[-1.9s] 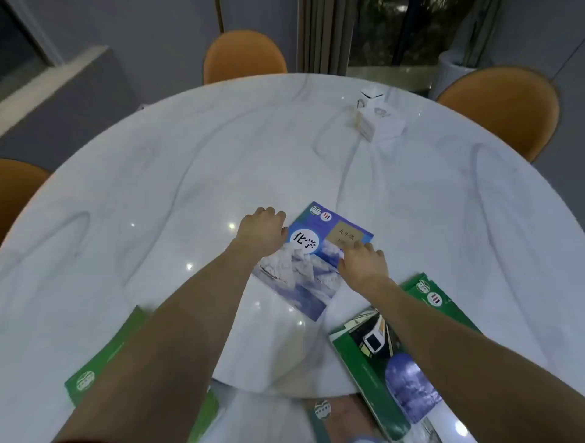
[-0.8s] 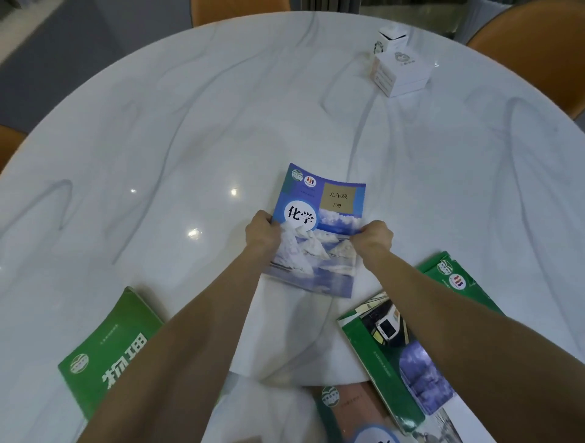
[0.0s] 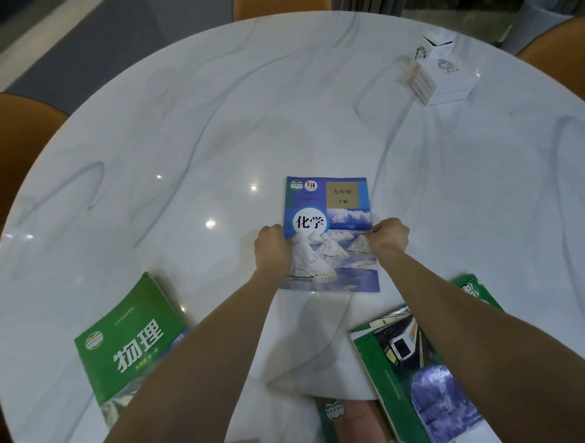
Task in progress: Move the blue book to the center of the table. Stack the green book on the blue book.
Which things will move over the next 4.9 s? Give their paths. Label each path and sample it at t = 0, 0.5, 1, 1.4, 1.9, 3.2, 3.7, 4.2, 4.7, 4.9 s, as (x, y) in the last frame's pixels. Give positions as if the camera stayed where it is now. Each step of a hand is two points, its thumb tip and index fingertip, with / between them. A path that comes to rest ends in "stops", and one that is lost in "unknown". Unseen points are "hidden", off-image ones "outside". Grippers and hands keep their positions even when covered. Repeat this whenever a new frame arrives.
dark green physics textbook: (426, 361) (426, 361) (426, 361) (426, 361) (446, 364) (385, 254) (337, 236) (330, 236) stops
left hand: (283, 240)/(279, 243) (306, 237)/(300, 229) (373, 260)/(367, 244) (415, 308)/(411, 290) (420, 321)/(408, 300) (335, 238)/(334, 242) (293, 227)/(290, 228) (288, 229)/(285, 239) stops
right hand: (370, 234)/(376, 235) (385, 244)/(383, 252) (438, 286)/(441, 280) (499, 370)/(508, 363) (481, 398)/(495, 405) (436, 245)/(429, 236) (376, 218)/(375, 216) (372, 227)/(366, 231) (378, 235)/(372, 244) (377, 236)/(372, 244)

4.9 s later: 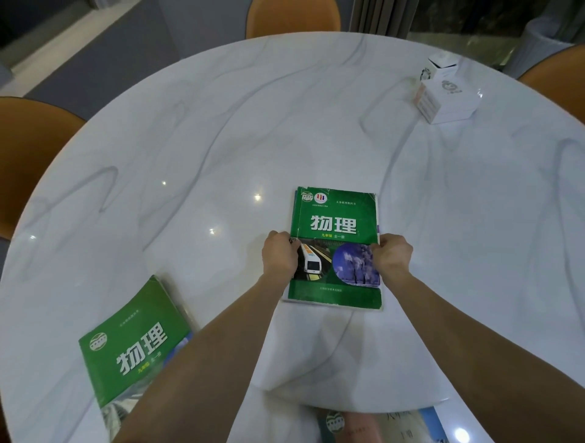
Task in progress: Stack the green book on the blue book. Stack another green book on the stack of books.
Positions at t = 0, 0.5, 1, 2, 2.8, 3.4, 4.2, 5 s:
light green physics textbook: (141, 356) (141, 356) (141, 356) (141, 356) (154, 371) (183, 318) (339, 249) (339, 246)
left hand: (294, 238)/(290, 246) (292, 237)/(286, 243) (241, 246)/(239, 241) (110, 392)/(107, 377) (96, 390)/(93, 386) (112, 315)/(118, 310) (287, 221)/(284, 220) (299, 224)/(297, 224)
right hand: (381, 248)/(376, 255) (375, 242)/(378, 240) (309, 234)/(314, 231) (182, 330)/(197, 308) (183, 333)/(186, 334) (217, 281)/(225, 273) (382, 234)/(380, 232) (380, 239)/(382, 238)

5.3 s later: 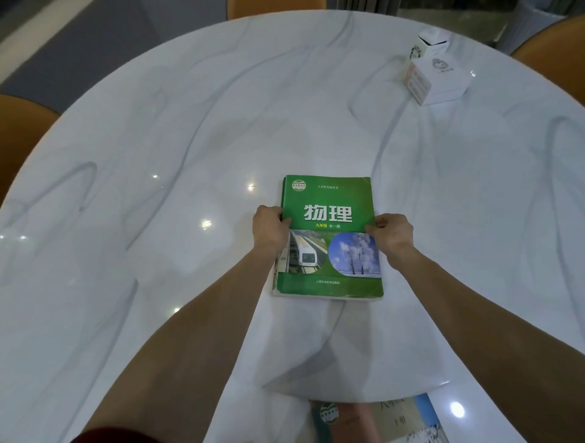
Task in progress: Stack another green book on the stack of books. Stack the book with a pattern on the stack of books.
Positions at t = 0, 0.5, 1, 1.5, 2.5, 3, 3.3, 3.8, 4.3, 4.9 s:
Chinese textbook with ink painting pattern: (379, 422) (379, 422) (379, 422) (379, 422) (379, 422) outside outside outside outside (404, 364)
left hand: (284, 218)/(285, 218) (279, 220)/(283, 220) (280, 220)/(282, 222) (288, 222)/(285, 227) (328, 413)/(322, 393) outside outside outside outside (329, 345)/(332, 346)
right hand: (372, 226)/(372, 223) (369, 226)/(370, 227) (369, 228)/(369, 232) (380, 231)/(383, 227) (449, 427)/(447, 405) outside outside outside outside (477, 377)/(478, 387)

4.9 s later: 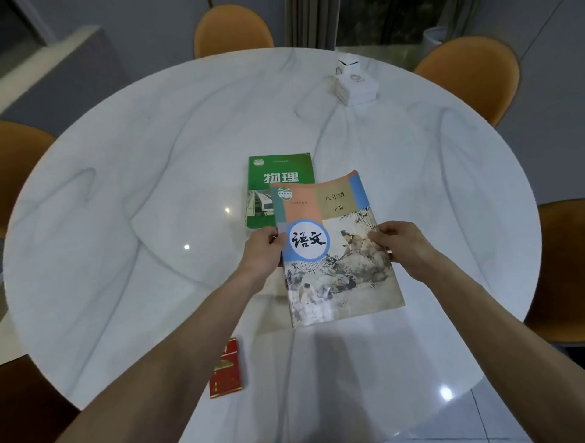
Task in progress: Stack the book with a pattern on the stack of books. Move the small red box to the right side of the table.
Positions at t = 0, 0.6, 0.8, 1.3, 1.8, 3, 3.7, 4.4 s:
Chinese textbook with ink painting pattern: (335, 248) (293, 188) (289, 186) (290, 199) (289, 200) (282, 191) stops
left hand: (282, 234)/(285, 240) (242, 162)/(247, 172) (241, 161)/(243, 168) (246, 176)/(249, 184) (246, 178)/(247, 184) (239, 194)/(235, 193) (213, 313)/(206, 290) (236, 392)/(219, 339)
right hand: (369, 233)/(369, 238) (318, 165)/(318, 168) (311, 164)/(312, 166) (313, 178)/(313, 180) (315, 184)/(315, 189) (290, 192)/(293, 189) (237, 295)/(238, 287) (234, 365)/(238, 357)

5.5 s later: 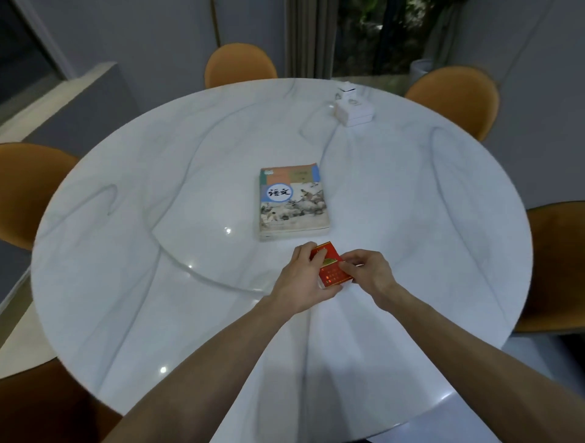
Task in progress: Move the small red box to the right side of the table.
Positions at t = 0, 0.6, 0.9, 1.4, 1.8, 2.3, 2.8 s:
small red box: (330, 265) (426, 237) (455, 239) (468, 259) (475, 264) stops
left hand: (344, 281)/(328, 245) (447, 247)/(432, 215) (477, 246)/(460, 216) (493, 265)/(475, 239) (500, 268)/(480, 241) (497, 266)/(482, 239) (498, 261)/(483, 240)
right hand: (344, 263)/(342, 259) (449, 229)/(444, 228) (480, 228)/(474, 228) (495, 252)/(489, 250) (500, 253)/(496, 253) stops

